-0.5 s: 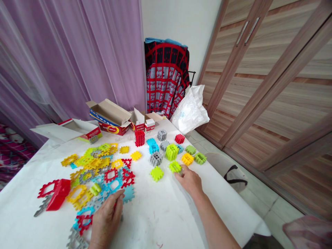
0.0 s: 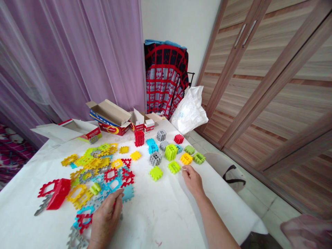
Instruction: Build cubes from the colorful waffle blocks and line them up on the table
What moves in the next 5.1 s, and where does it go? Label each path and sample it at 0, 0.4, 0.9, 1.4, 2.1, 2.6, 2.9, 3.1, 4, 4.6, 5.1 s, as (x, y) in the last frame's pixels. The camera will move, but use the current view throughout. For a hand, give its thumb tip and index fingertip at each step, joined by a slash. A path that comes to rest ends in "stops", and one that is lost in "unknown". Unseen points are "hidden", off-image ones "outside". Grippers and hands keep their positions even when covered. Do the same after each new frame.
left hand: (122, 198)/(123, 192) (122, 199)/(122, 191) (122, 199)/(123, 192) (111, 197)/(116, 191) (103, 169)/(100, 162) (113, 171)/(114, 170) (115, 182)/(116, 174) (107, 185)/(112, 177) (123, 181)/(128, 176) (122, 174)/(121, 173) (128, 165)/(128, 169)
right hand: (184, 171)/(181, 169) (181, 178)/(176, 177) (179, 177)/(175, 176) (158, 177)/(153, 179) (142, 160)/(136, 161) (135, 167)/(127, 169) (141, 162)/(134, 163) (165, 146)/(160, 145) (133, 170)/(129, 168) (132, 167)/(132, 167) (154, 148)/(154, 149)

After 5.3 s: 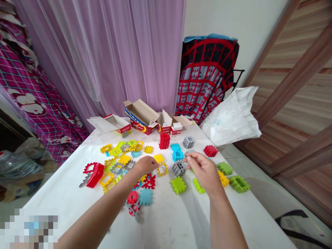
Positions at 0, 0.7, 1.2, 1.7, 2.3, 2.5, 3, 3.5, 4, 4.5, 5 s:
yellow perforated waffle tile: (137, 146) (137, 146) (137, 146) (137, 146) (137, 146) (137, 147) (139, 147) (125, 175) (130, 185) (132, 178) (134, 179)
left hand: (157, 166)/(155, 169) (136, 169)/(137, 172) (106, 177)/(109, 176) (107, 175)/(112, 174) (106, 174)/(111, 174) (106, 174)/(111, 174) (107, 175)/(112, 174) (118, 180)/(121, 177) (125, 186)/(128, 186) (124, 184)/(125, 188) (126, 184)/(127, 189)
right hand: (188, 156)/(185, 156) (189, 157)/(185, 157) (142, 175)/(139, 178) (133, 152)/(131, 149) (137, 148)/(136, 147) (137, 149)/(138, 145) (142, 146)/(140, 149) (131, 172)/(131, 171) (131, 177)/(125, 177) (132, 186)/(132, 172) (135, 186)/(136, 175)

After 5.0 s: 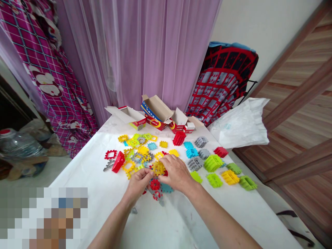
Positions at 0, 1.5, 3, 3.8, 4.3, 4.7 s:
yellow perforated waffle tile: (159, 168) (180, 164) stops
left hand: (156, 171)/(153, 176) (145, 166)/(145, 168) (145, 166)/(143, 167) (126, 163)/(127, 164) stops
right hand: (160, 175)/(160, 164) (184, 169)/(180, 159) (188, 156)/(183, 147) (163, 157)/(160, 158) (145, 149)/(145, 145) (144, 148)/(143, 146)

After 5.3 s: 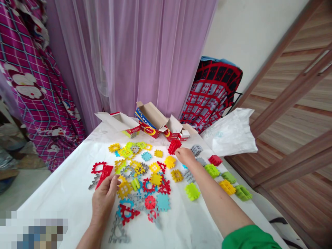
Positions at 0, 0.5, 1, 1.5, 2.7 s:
right hand: (177, 153)/(176, 154) (167, 161)/(172, 157) (170, 164)/(173, 159) (168, 168)/(172, 160) unknown

